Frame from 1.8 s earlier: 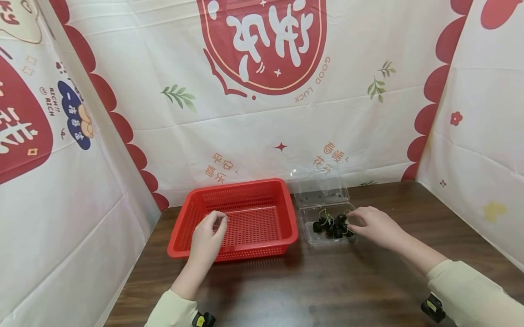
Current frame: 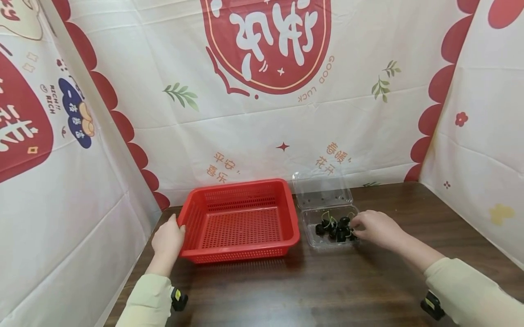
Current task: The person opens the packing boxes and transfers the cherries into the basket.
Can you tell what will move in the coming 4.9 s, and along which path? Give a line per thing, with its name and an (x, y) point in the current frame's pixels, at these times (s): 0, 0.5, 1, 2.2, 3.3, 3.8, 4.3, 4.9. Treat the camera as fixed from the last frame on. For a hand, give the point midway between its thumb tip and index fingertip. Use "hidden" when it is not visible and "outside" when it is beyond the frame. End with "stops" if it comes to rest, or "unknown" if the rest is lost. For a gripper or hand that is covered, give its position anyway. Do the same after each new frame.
pair of dark cherries: (346, 229) (346, 231) (346, 229) (302, 201) (275, 201) (268, 203) (268, 203) (270, 210)
right hand: (360, 231) (359, 233) (355, 223) (317, 194) (289, 193) (281, 195) (280, 195) (280, 201)

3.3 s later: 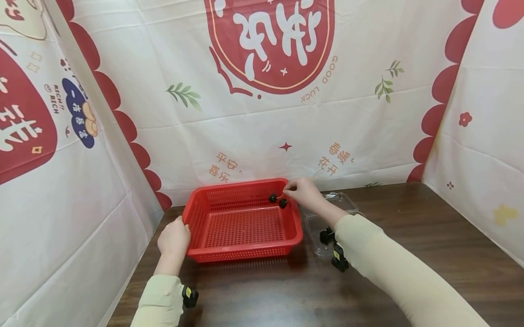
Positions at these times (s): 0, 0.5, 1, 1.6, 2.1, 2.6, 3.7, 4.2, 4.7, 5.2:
pair of dark cherries: (278, 201) (271, 204) (271, 204) (272, 210) (276, 215) stops
right hand: (292, 193) (284, 195) (282, 196) (282, 201) (282, 202) (284, 197) (320, 210) (335, 219) (344, 224) (348, 226)

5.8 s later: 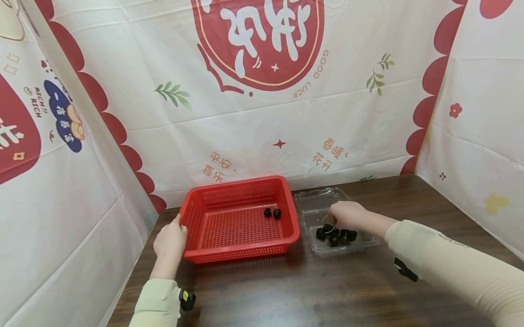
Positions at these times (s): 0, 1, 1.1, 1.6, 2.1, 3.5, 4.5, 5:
pair of dark cherries: (323, 231) (317, 224) (317, 222) (318, 209) (301, 194) (271, 205) (270, 215) (269, 216)
right hand: (350, 219) (338, 215) (337, 213) (328, 198) (310, 184) (279, 195) (276, 206) (275, 209)

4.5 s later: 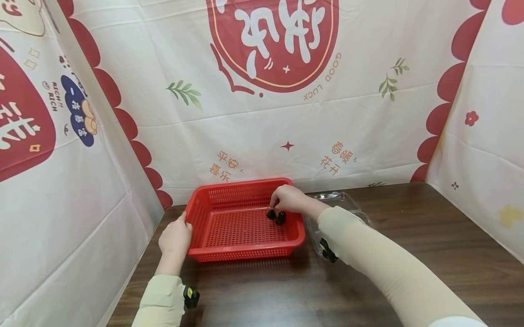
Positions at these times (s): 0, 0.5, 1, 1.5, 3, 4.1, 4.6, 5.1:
pair of dark cherries: (340, 237) (340, 237) (340, 237) (340, 237) (340, 237) (341, 237) (334, 234) (327, 228)
right hand: (282, 208) (281, 211) (279, 213) (281, 209) (330, 207) (344, 217) (348, 217) (343, 217)

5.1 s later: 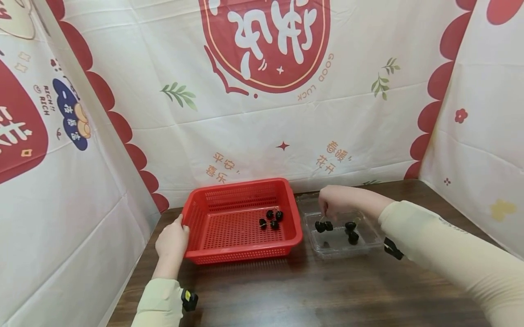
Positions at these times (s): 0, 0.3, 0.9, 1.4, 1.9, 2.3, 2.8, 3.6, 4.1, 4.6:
pair of dark cherries: (323, 226) (322, 221) (313, 210) (298, 202) (285, 207) (279, 217) (274, 225) (269, 229) (274, 233) (274, 233)
right hand: (339, 215) (339, 209) (331, 197) (311, 190) (299, 196) (291, 206) (287, 213) (284, 218) (285, 215) (295, 206)

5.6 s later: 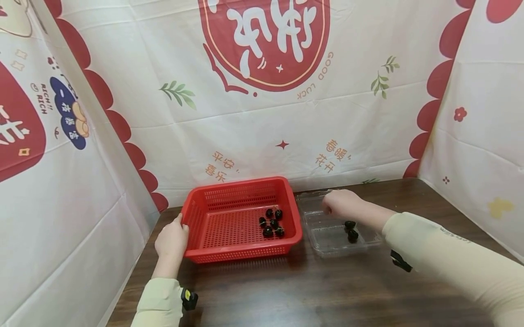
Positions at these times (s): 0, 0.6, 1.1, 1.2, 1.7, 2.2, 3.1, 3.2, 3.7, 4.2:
pair of dark cherries: (351, 231) (351, 231) (356, 230) (356, 230) (358, 231) (351, 228) (328, 208) (323, 208) (300, 201) (283, 207)
right hand: (341, 213) (357, 212) (363, 214) (364, 215) (367, 219) (363, 213) (350, 201) (345, 201) (317, 198) (298, 202)

